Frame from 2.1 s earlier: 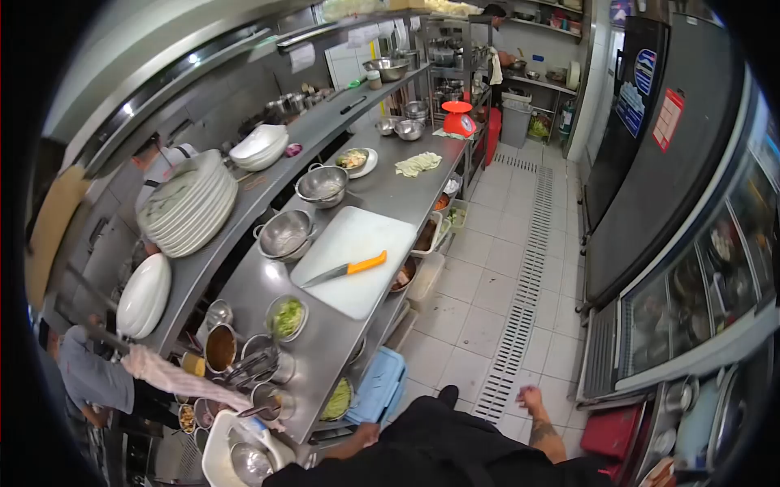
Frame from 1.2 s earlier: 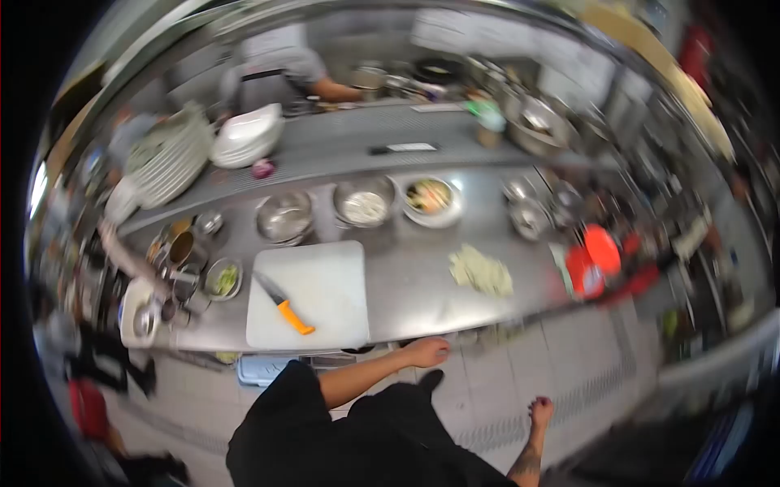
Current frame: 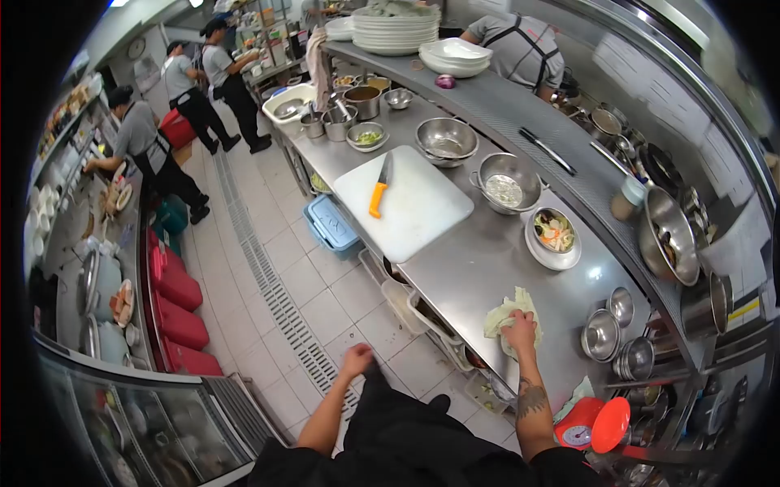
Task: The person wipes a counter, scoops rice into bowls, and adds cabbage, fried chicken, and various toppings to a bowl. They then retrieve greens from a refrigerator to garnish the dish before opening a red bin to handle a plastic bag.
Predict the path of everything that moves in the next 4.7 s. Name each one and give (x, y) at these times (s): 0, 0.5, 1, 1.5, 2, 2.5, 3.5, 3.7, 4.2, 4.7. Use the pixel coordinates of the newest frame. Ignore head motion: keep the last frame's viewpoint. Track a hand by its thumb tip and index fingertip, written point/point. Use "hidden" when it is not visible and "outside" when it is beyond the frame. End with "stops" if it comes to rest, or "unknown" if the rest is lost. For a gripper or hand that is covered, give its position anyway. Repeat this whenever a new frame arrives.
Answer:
clear plastic bag: hidden hidden (278, 98) (282, 89) (292, 92) (286, 64) (277, 71) (273, 84) (373, 141) (323, 114)
left hand: (369, 354)/(371, 352) (286, 412)/(288, 413) (246, 291)/(249, 293) (225, 266)/(227, 267) (237, 127)/(237, 129) (289, 75)/(295, 72) (261, 94)/(261, 93) (261, 101)/(262, 101) (290, 87)/(291, 87) (288, 94)/(288, 93)
right hand: (505, 330)/(512, 316) (458, 287)/(469, 273) (295, 158)/(298, 155) (292, 85)/(295, 84) (303, 94)/(305, 93) (297, 70)/(298, 66) (286, 81)/(292, 81) (283, 92)/(290, 96) (384, 141)/(390, 147) (333, 122)/(341, 117)

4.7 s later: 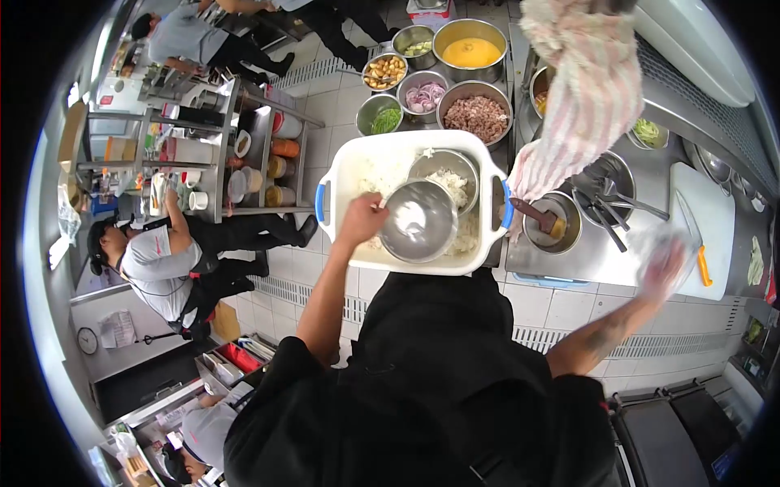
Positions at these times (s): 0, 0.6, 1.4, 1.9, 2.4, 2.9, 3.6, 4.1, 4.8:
clear plastic bag: (664, 261) (403, 253) (456, 307) (431, 249) (431, 236) (454, 238) (389, 220) (495, 349) (619, 472)
shiny steel bowl: (417, 220) (381, 169) (472, 109) stops
steel bowl with rice: (444, 178) (444, 178) (444, 178) (444, 185) (438, 180) (438, 197) (403, 213) (497, 294) (603, 419)
left hand: (383, 210)/(376, 208) (344, 185)/(345, 189) (430, 126)/(425, 128) (415, 173)/(407, 165) (409, 167)/(407, 161) (415, 173)/(412, 166) (378, 217)/(382, 215) (465, 288)/(472, 286) (604, 413)/(605, 412)
right hand: (662, 246)/(670, 230) (415, 242)/(419, 225) (481, 301)/(470, 290) (425, 247)/(434, 238) (425, 244)/(441, 223) (446, 225)/(457, 212) (398, 206)/(406, 187) (502, 324)/(512, 303) (613, 450)/(624, 443)

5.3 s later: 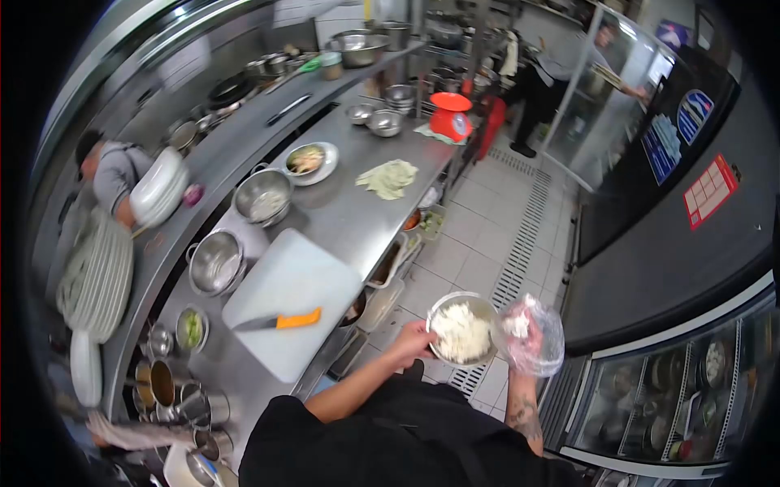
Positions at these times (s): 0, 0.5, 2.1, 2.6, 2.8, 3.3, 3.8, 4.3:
clear plastic bag: (530, 336) (552, 208) (487, 157) (386, 399) (322, 456) outside (210, 461) (207, 462)
steel bowl with rice: (463, 329) (459, 99) (468, 192) (397, 423) (358, 472) outside outside outside
left hand: (436, 337)/(441, 333) (449, 107)/(448, 105) (466, 204)/(451, 194) (420, 438)/(396, 441) (385, 482)/(368, 485) outside outside outside
right hand: (521, 321)/(519, 309) (549, 189)/(546, 184) (482, 155)/(469, 149) (393, 419)/(383, 425) (317, 474)/(310, 479) outside (216, 470)/(214, 466) (208, 476)/(213, 463)

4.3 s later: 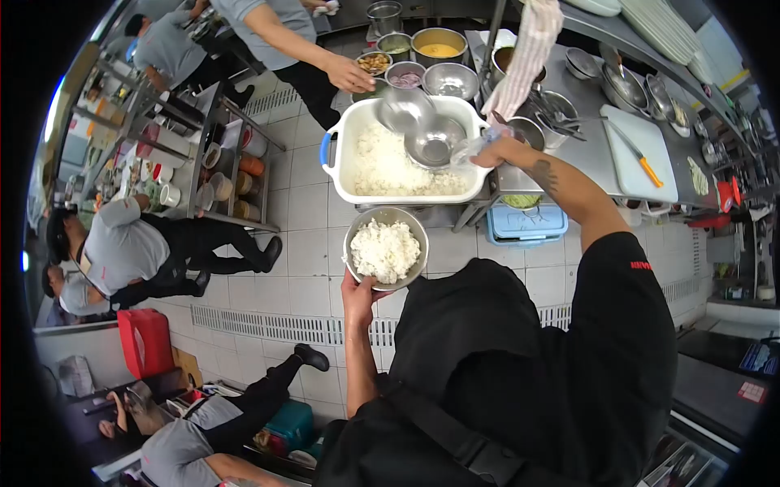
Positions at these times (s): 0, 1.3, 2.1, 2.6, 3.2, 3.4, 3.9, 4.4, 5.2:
shiny steel bowl: (450, 82) (450, 82) (450, 84) (419, 52) (381, 114) (407, 96) (458, 105) (612, 102) (582, 76)
steel bowl with rice: (385, 248) (416, 238) (582, 99) (573, 90) (563, 81) stops
left hand: (376, 284)/(368, 261) (392, 261)/(390, 237) (431, 78)/(424, 68) (403, 52)/(397, 55) (361, 127)/(357, 131) (381, 101)/(374, 106) (424, 101)/(416, 100) (417, 129)/(404, 127) (416, 152)/(404, 145)
right hand: (470, 156)/(482, 154) (464, 211)/(468, 210) (602, 104)/(601, 106) (505, 77)/(502, 79) (438, 97)/(436, 92) (440, 67)/(440, 66) (488, 90)/(497, 88) (643, 115)/(643, 123) (636, 231)/(631, 234)

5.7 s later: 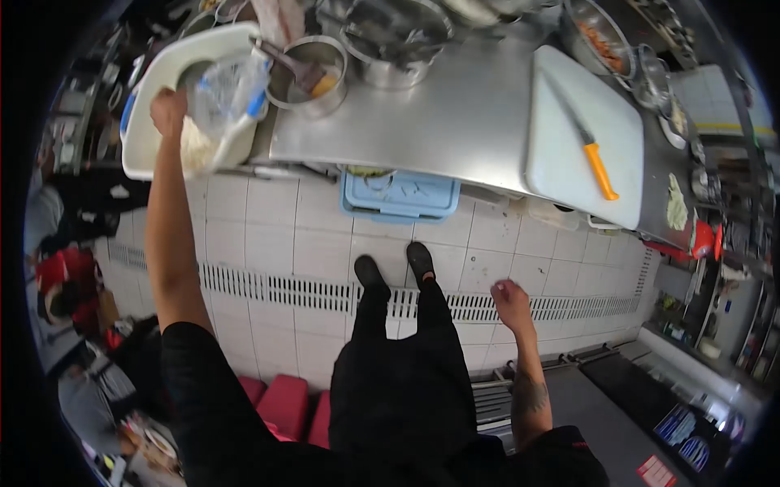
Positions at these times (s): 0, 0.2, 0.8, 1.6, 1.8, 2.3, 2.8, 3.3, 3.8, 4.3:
small steel bowl: (202, 93) (148, 182) (418, 231) (388, 221) (379, 226) (372, 212) (370, 191) (413, 257) (487, 308) (469, 289)
left hand: (181, 91)/(172, 99) (146, 213)/(144, 212) (407, 251)/(406, 257) (374, 240)/(370, 248) (365, 246)/(360, 256) (357, 232)/(352, 243) (358, 211)/(353, 223) (388, 280)/(379, 286) (438, 326)/(430, 327) (432, 353)/(430, 353)
right hand: (495, 289)/(498, 285) (484, 230)/(493, 211) (450, 137)/(452, 129) (362, 125)/(358, 109) (357, 121)/(350, 105) (369, 107)/(366, 90) (422, 116)/(419, 105) (394, 272)/(390, 261) (526, 304)/(525, 274) (505, 263)/(489, 240)

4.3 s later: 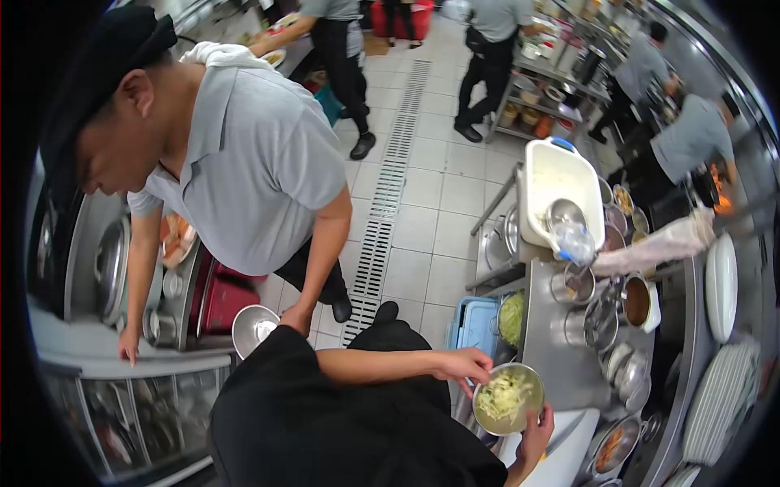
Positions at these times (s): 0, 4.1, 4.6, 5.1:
small steel bowl: (508, 398) (204, 270) (309, 281) (463, 290)
white paper tub: hidden hidden (103, 260) (575, 427)
left hand: (488, 382)/(483, 381) (211, 280)/(216, 280) (326, 273)/(332, 266) (463, 264)/(461, 256)
right hand: (531, 411)/(537, 401) (144, 313)/(147, 318) (104, 231)/(114, 318) (559, 438)/(562, 444)

